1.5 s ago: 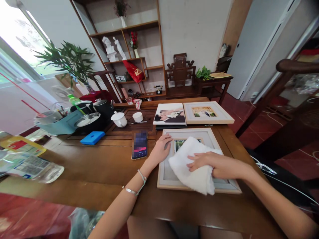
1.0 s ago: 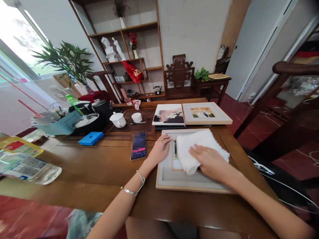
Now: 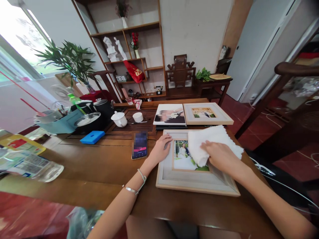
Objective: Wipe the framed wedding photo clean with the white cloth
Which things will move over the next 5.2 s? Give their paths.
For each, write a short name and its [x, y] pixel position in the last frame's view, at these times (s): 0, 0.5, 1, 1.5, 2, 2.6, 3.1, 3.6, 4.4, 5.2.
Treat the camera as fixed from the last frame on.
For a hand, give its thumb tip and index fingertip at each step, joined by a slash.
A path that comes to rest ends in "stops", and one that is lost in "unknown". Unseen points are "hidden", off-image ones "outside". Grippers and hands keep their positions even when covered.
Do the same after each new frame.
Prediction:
white cloth: [210, 142] [209, 140] [202, 139] [196, 136] [195, 154] [199, 137] [190, 153] [193, 148] [190, 151] [192, 145]
right hand: [214, 154]/[201, 150] [216, 150]/[201, 144] [204, 151]/[191, 146] [207, 147]/[191, 137] [208, 162]/[192, 164] [206, 148]/[190, 142] [203, 164]/[185, 163] [202, 157]/[186, 154] [202, 158]/[186, 155] [203, 155]/[186, 150]

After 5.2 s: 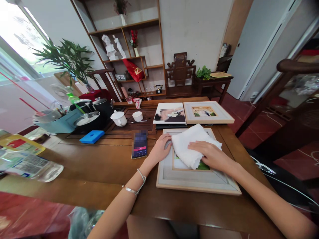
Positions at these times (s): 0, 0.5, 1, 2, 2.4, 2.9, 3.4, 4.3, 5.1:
white cloth: [192, 144] [193, 144] [192, 148] [192, 151] [205, 135] [194, 145] [193, 156] [189, 163] [185, 177]
right hand: [204, 154]/[186, 149] [204, 154]/[187, 148] [205, 155]/[189, 152] [203, 160]/[194, 159] [210, 144]/[199, 136] [206, 154]/[191, 148] [199, 166]/[195, 167] [199, 175]/[181, 166] [198, 194]/[185, 190]

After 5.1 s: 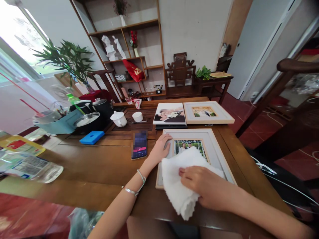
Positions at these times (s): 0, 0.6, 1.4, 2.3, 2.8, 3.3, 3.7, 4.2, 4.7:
white cloth: [185, 178] [207, 134] [205, 140] [206, 156] [205, 136] [205, 156] [197, 154] [193, 171] [191, 162]
right hand: [198, 195]/[185, 191] [214, 143]/[204, 139] [210, 149]/[199, 142] [221, 162]/[202, 159] [204, 147]/[192, 140] [223, 159]/[202, 154] [198, 167]/[186, 158] [207, 182]/[188, 181] [189, 176]/[178, 167]

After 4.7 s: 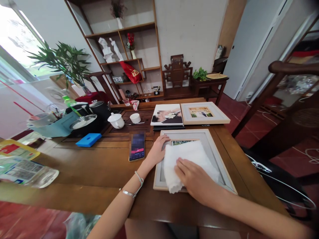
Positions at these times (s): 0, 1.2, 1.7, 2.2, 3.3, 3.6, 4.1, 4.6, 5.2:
white cloth: [187, 163] [186, 166] [186, 166] [198, 149] [188, 160] [192, 169] [193, 171] [181, 164] [180, 166]
left hand: [167, 145]/[172, 141] [169, 144]/[172, 142] [168, 144]/[172, 142] [168, 144]/[172, 142] [168, 145]/[172, 142] [168, 144]/[172, 141] [167, 144]/[171, 141] [166, 143]/[161, 134] [167, 140]/[167, 140]
right hand: [186, 176]/[176, 168] [193, 180]/[178, 177] [193, 180]/[177, 176] [204, 161]/[194, 162] [187, 173]/[177, 163] [205, 180]/[187, 182] [209, 178]/[191, 159] [195, 171]/[183, 163] [196, 174]/[183, 170]

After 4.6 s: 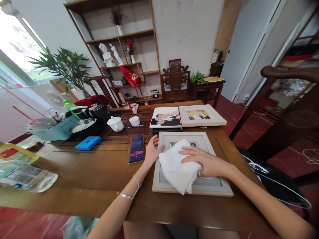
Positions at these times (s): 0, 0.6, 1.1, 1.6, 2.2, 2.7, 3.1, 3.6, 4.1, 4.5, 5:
white cloth: [179, 165] [178, 168] [179, 146] [202, 155] [185, 165] [203, 141] [193, 166] [189, 151] [203, 148] [209, 166] [201, 146]
left hand: [165, 146]/[159, 136] [166, 143]/[166, 142] [160, 140]/[162, 135] [170, 148]/[172, 142] [167, 145]/[171, 140] [168, 147]/[171, 144] [166, 149]/[172, 144] [167, 146]/[171, 143] stops
right hand: [193, 173]/[182, 164] [194, 176]/[181, 171] [185, 157]/[172, 146] [210, 164]/[196, 163] [199, 178]/[178, 175] [205, 153]/[194, 145] [203, 181]/[190, 180] [192, 163]/[181, 156] [214, 159]/[200, 157] [208, 179]/[196, 179] [204, 154]/[191, 150]

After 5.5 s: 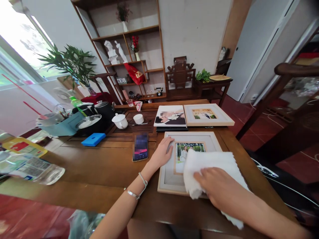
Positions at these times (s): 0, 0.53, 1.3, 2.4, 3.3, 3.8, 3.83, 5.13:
white cloth: [212, 176] [209, 137] hidden [206, 149] [199, 155] [201, 151] [201, 149] [216, 154]
framed garden wedding photo: [195, 165] [195, 165] [195, 165] [195, 165] [195, 165] [195, 165] [195, 165] [156, 195]
left hand: [172, 146]/[176, 140] [172, 146]/[176, 140] [172, 146]/[175, 140] [172, 146]/[175, 140] [172, 146]/[175, 141] [169, 147]/[175, 140] [169, 147]/[175, 139] [113, 180]/[115, 172]
right hand: [214, 186]/[199, 183] [212, 147]/[201, 142] unknown

